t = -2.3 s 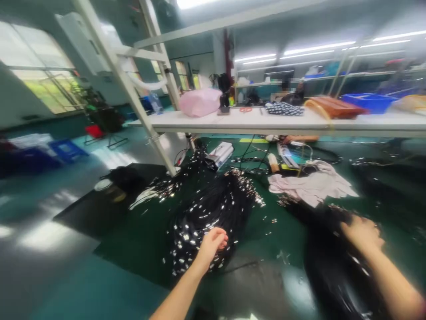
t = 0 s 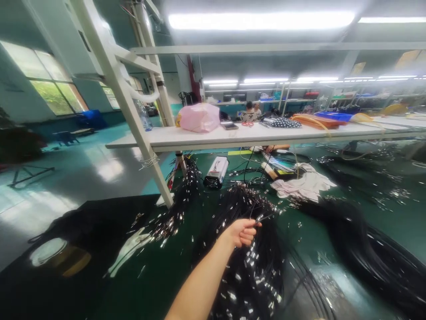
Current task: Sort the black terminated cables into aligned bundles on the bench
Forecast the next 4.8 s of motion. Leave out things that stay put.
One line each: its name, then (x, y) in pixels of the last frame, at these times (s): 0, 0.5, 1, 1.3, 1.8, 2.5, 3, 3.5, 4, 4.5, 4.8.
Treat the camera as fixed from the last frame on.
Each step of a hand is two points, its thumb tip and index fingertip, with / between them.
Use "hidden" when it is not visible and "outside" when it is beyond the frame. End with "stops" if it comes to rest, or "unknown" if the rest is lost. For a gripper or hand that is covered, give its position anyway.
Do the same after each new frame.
bunch of black terminated cables: (276, 238) (243, 233) (273, 281) (277, 280) (272, 258) (262, 267) (200, 264) (192, 245) (196, 243) (220, 234) (221, 210)
left hand: (252, 221)/(256, 225) (243, 233)/(246, 233) (279, 278)/(278, 274) (284, 305)/(288, 308) (276, 250)/(281, 257) (268, 235)/(273, 246) (192, 238)/(195, 239) (190, 228)/(196, 232) (193, 226)/(198, 231) (219, 214)/(223, 217) (220, 190)/(225, 191)

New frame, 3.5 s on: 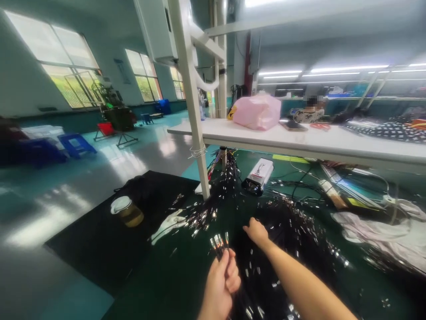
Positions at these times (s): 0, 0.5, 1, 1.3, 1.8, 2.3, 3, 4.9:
bunch of black terminated cables: (228, 271) (232, 268) (274, 291) (295, 271) (285, 277) (250, 302) outside hidden
left hand: (228, 248)/(234, 254) (232, 246)/(235, 252) (276, 257)/(280, 264) (295, 234)/(307, 240) (284, 229)/(294, 236) (248, 246)/(256, 251) (275, 254)/(289, 265) unknown
right hand: (246, 226)/(250, 227) (254, 226)/(252, 224) (326, 247)/(319, 244) outside outside/(392, 311) (270, 298)/(275, 303) outside outside

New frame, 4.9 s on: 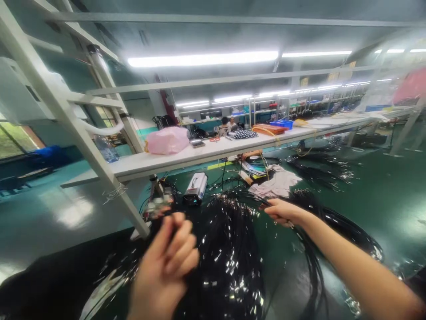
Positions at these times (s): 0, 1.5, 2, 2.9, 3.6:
bunch of black terminated cables: (311, 262) (324, 209) (333, 220) (328, 214) (331, 205)
right hand: (265, 210)/(263, 207) (334, 209)/(320, 211) (322, 193)/(326, 193) (296, 188)/(299, 193) (317, 182)/(317, 183)

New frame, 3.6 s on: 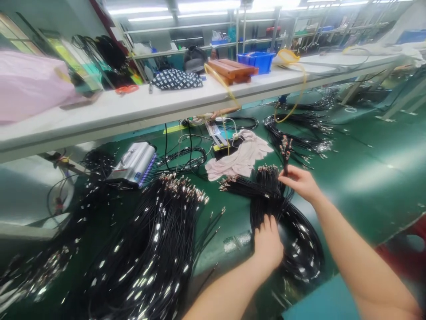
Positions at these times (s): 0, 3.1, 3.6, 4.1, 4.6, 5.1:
small bunch of black cables: hidden (235, 182) (273, 179) (272, 187) hidden hidden
right hand: (277, 177)/(278, 177) (232, 179)/(233, 176) (270, 161)/(268, 159) (267, 167)/(267, 158) outside/(130, 316) outside/(89, 313)

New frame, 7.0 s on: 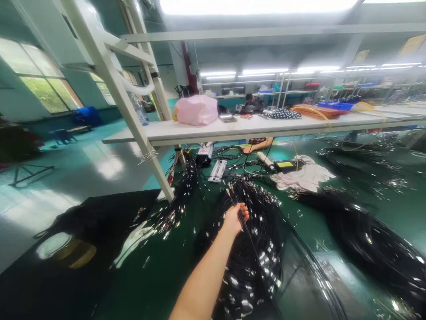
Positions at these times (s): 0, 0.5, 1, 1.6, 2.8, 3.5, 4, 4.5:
bunch of black terminated cables: (256, 258) (278, 253) (269, 246) (247, 245) (209, 253) (240, 233) (274, 253) (270, 260)
left hand: (241, 203)/(245, 204) (283, 240)/(290, 253) (276, 219)/(284, 229) (249, 212)/(255, 219) (188, 220)/(191, 220) (226, 199)/(229, 201) (283, 230)/(289, 244) (280, 223)/(283, 236)

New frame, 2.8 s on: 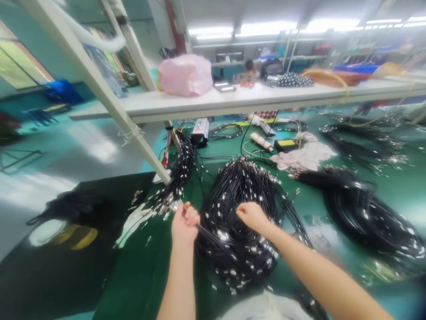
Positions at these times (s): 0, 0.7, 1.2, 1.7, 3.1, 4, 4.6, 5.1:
bunch of black terminated cables: (210, 236) (241, 216) (284, 246) (280, 256) (350, 288) (273, 278) (218, 235) (239, 244)
left hand: (185, 205)/(188, 206) (225, 183)/(228, 184) (297, 222)/(302, 235) (293, 214)/(294, 227) (385, 226)/(360, 240) unknown

